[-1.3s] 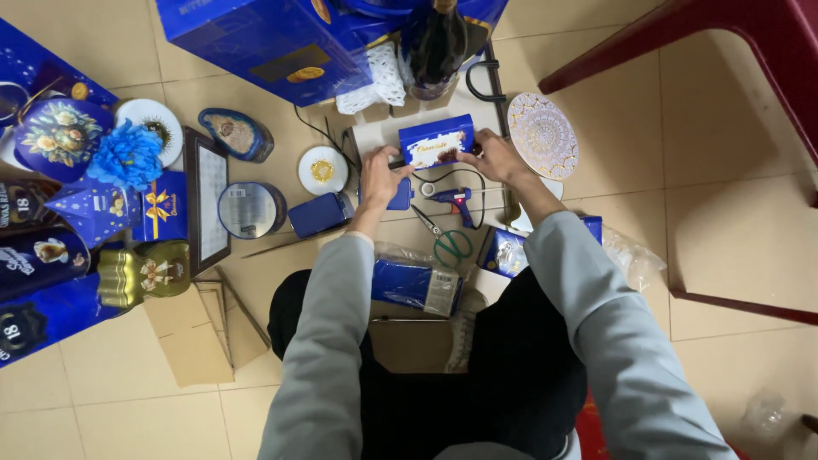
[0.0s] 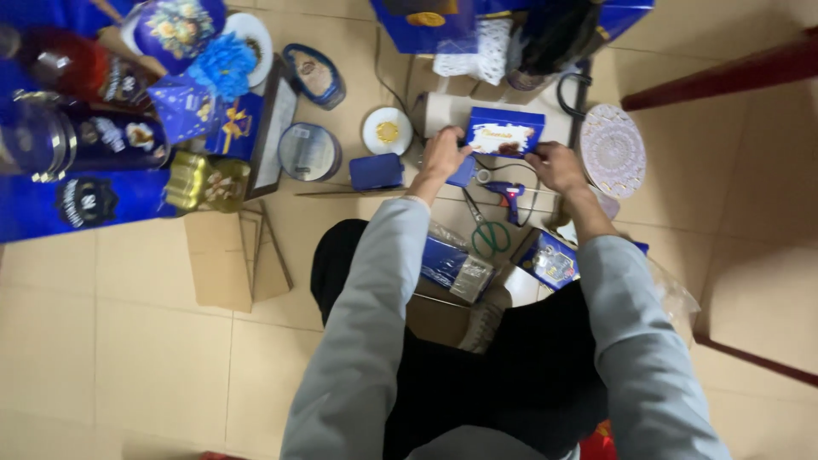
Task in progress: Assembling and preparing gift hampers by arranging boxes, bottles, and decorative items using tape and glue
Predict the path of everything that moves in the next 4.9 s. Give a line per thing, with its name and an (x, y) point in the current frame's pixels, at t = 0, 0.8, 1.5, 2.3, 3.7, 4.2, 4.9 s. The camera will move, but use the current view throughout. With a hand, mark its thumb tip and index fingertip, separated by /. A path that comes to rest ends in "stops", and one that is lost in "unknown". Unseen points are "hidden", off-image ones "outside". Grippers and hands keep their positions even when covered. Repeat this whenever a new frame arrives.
blue chocolate box with gold bow print: (504, 133) (508, 125) (502, 143) (493, 138) (504, 139) (504, 162) (433, 194)
left hand: (469, 148)/(463, 136) (465, 125)/(461, 129) (509, 187)/(480, 151) (470, 151)/(476, 110) (467, 159)/(481, 114) (466, 177)/(490, 135) (360, 161)/(373, 143)
right hand: (525, 155)/(532, 159) (547, 127)/(549, 128) (499, 178)/(514, 145) (503, 152)/(529, 121) (509, 156)/(540, 117) (505, 180)/(527, 133) (449, 210)/(451, 191)

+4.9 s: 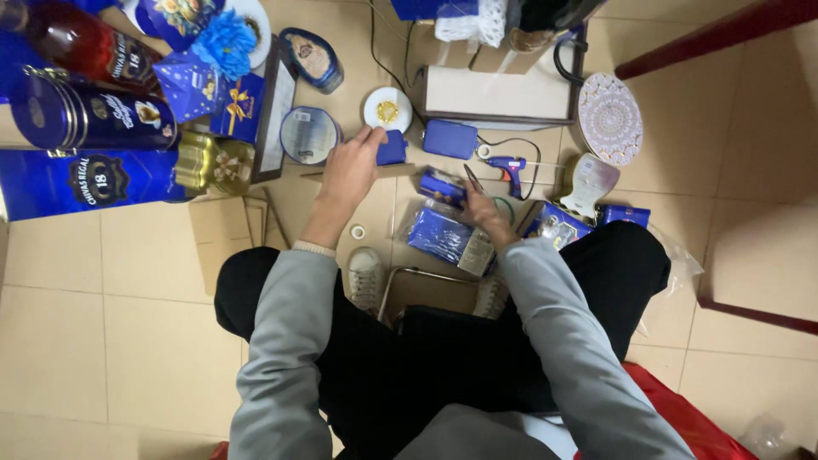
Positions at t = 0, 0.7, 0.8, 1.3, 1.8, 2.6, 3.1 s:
blue chocolate box with gold bow print: (442, 188) (458, 211) stops
left hand: (370, 161)/(382, 142) (520, 167)/(524, 148) (527, 172)/(532, 143) (564, 195)/(575, 144) (611, 134)/(613, 108) (525, 127)/(523, 115) (526, 129)/(537, 140)
right hand: (459, 203)/(460, 184) (509, 162)/(502, 131) (510, 170)/(506, 142) (524, 169)/(520, 174) (600, 146)/(597, 142) (626, 127)/(628, 119) (634, 145)/(632, 135)

